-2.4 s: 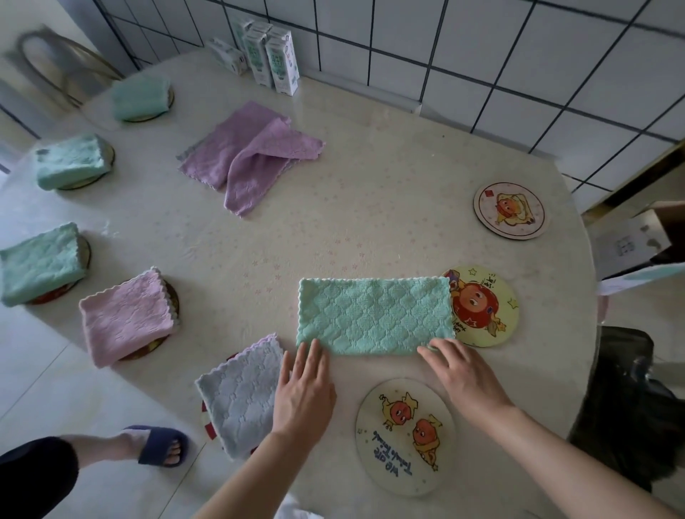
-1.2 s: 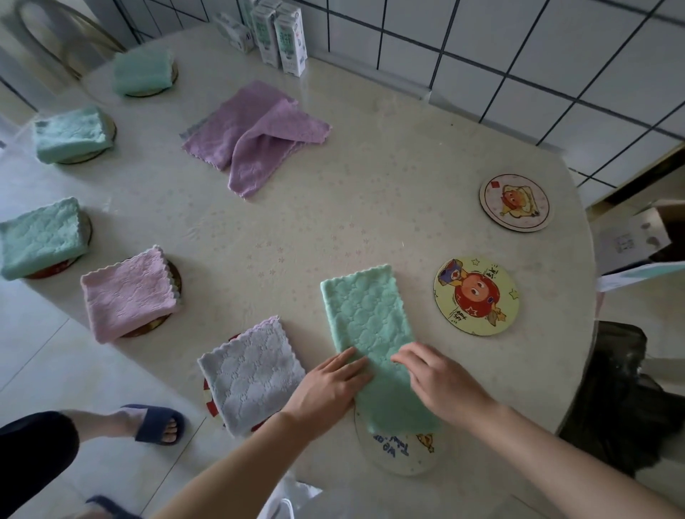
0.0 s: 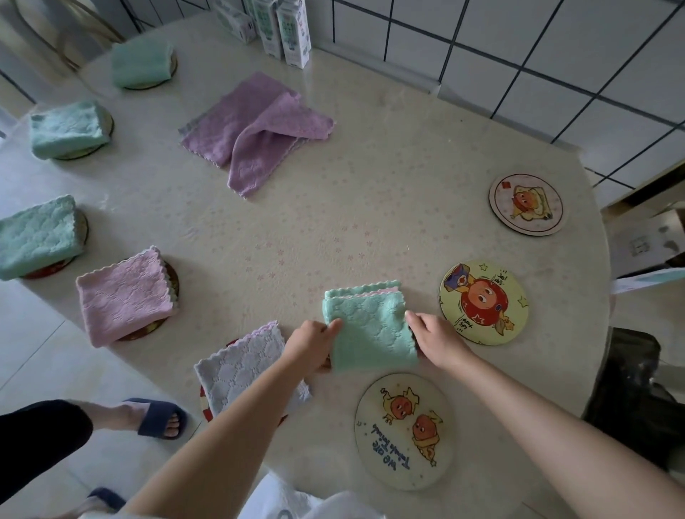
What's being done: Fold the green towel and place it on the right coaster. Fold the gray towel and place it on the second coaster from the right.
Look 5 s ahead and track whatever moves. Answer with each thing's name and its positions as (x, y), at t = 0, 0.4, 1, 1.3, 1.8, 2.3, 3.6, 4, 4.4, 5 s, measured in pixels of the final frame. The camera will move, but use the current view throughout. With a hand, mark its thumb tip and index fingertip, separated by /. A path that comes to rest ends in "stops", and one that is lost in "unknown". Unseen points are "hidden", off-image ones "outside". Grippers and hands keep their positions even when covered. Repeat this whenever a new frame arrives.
green towel with scalloped edge: (369, 326) (369, 327) (369, 325) (367, 324) (369, 325) (401, 342) (417, 415) stops
left hand: (341, 319)/(333, 347) (342, 318)/(330, 334) (330, 289)/(323, 293) (341, 297)/(327, 284) (348, 300)/(342, 287) (379, 330)/(381, 316) (333, 321)/(333, 310) (268, 219)/(270, 208) (251, 182)/(245, 168) (240, 175)/(238, 171)
right hand: (406, 311)/(421, 337) (391, 308)/(403, 305) (393, 287)/(403, 294) (384, 318)/(413, 309) (393, 337)/(415, 331) (430, 376)/(425, 360) (445, 357)/(437, 342) (377, 227)/(375, 222) (334, 155)/(338, 148) (318, 130)/(325, 124)

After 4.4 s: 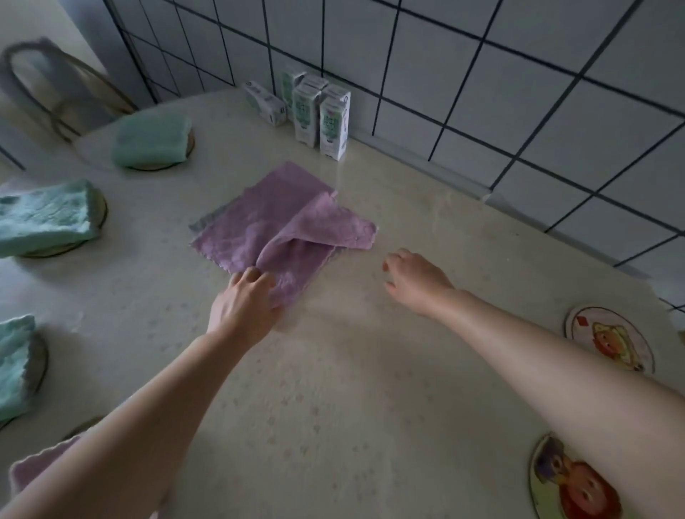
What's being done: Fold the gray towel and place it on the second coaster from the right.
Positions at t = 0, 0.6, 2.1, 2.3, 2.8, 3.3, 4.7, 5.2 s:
gray towel with purple reverse: (306, 241) (308, 240) (461, 395) (464, 376) (468, 369) (439, 475) (416, 408) (421, 410)
left hand: (281, 306)/(273, 286) (267, 297)/(266, 293) (385, 317)/(383, 328) (381, 285)/(381, 292) (350, 417)/(364, 418) outside (342, 354)/(337, 359) (332, 365)/(325, 367)
right hand: (386, 279)/(388, 266) (360, 237)/(366, 228) (580, 422)/(591, 408) (631, 328)/(617, 315) (623, 448)/(610, 435) outside (502, 372)/(507, 383) (523, 380)/(528, 372)

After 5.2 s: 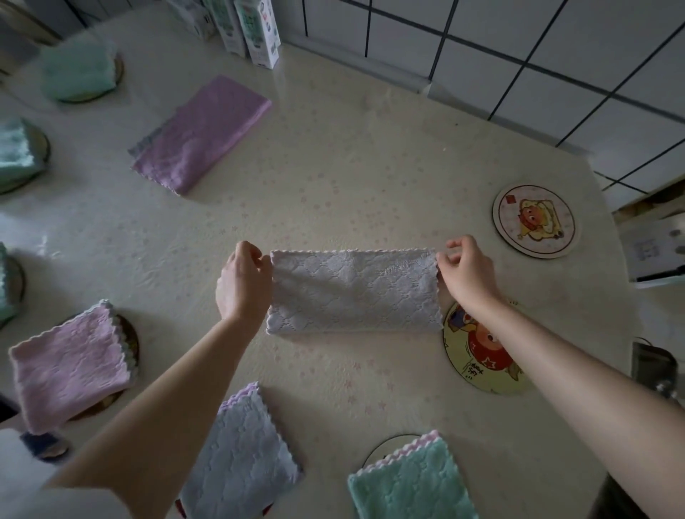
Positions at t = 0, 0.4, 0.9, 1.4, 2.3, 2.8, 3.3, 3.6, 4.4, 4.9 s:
gray towel with purple reverse: (354, 291) (354, 291) (356, 293) (358, 290) (369, 394) (355, 356) (353, 349) (351, 351) (356, 349) (360, 350)
left hand: (264, 256)/(259, 260) (354, 359)/(358, 319) (304, 370)/(294, 327) (300, 342)/(292, 301) (354, 447)/(365, 410) (326, 371)/(322, 405) (326, 358)/(321, 385) (325, 354)/(324, 369) (314, 325)/(310, 300) (336, 343)/(327, 306)
right hand: (440, 253)/(448, 247) (406, 340)/(382, 308) (446, 367)/(412, 331) (426, 354)/(409, 341) (443, 431)/(392, 408) (402, 366)/(410, 377) (396, 353)/(411, 361) (394, 350)/(410, 359) (380, 314)/(399, 308) (395, 370)/(412, 360)

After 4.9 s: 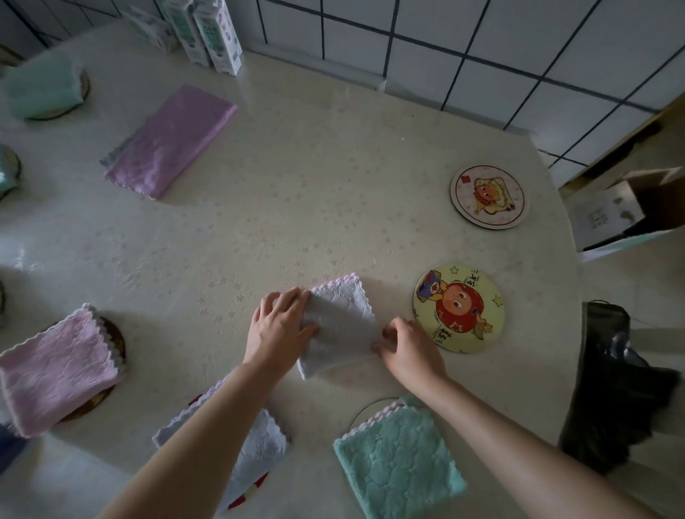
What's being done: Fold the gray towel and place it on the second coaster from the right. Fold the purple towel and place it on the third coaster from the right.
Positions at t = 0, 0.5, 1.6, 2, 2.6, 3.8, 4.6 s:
gray towel with purple reverse: (337, 325) (348, 337) (477, 310) (468, 309) (465, 313) stops
purple towel with gray reverse: (169, 141) (169, 141) (169, 141) (169, 141) (169, 141) (187, 144) (194, 150)
left hand: (316, 323)/(304, 290) (313, 319)/(318, 309) (423, 287)/(424, 278) (402, 279)/(405, 273) (218, 207)/(221, 201) (138, 145)/(147, 139) (154, 150)/(161, 149)
right hand: (372, 342)/(387, 332) (386, 353)/(390, 325) (500, 316)/(506, 312) (507, 303)/(507, 286) (337, 192)/(332, 183) (213, 141)/(203, 119) (221, 132)/(191, 107)

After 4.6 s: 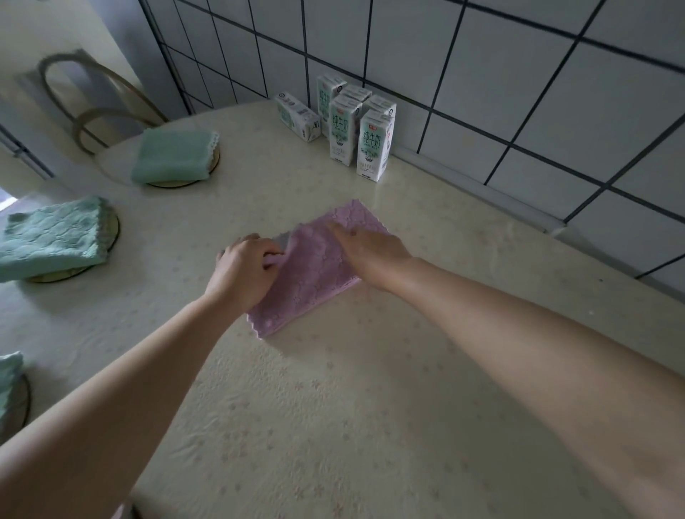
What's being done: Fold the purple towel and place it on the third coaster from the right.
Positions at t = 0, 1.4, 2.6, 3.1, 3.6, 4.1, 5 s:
purple towel with gray reverse: (314, 265) outside outside outside outside outside outside
left hand: (272, 262)/(281, 263) outside outside outside outside outside outside
right hand: (355, 253)/(328, 219) outside outside outside outside outside outside

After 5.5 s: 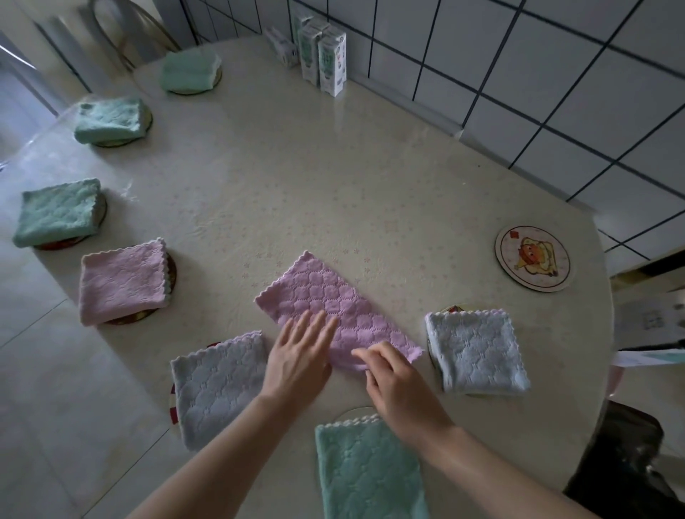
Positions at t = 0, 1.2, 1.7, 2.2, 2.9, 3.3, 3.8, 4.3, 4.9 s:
purple towel with gray reverse: (335, 314) (330, 348) (331, 348) (332, 346) (330, 339) stops
left hand: (326, 364)/(331, 318) (313, 367)/(297, 398) (299, 340)/(307, 359) (295, 334)/(304, 360) (288, 326)/(290, 327) (296, 314)/(294, 302) (300, 326)/(282, 290) (322, 355)/(323, 324) (296, 328)/(289, 301)
right hand: (369, 374)/(354, 352) (375, 361)/(375, 360) (346, 320)/(363, 315) (354, 301)/(364, 309) (345, 291)/(351, 282) (353, 291)/(357, 277) (362, 282)/(364, 272) (345, 349)/(342, 323) (366, 351)/(377, 339)

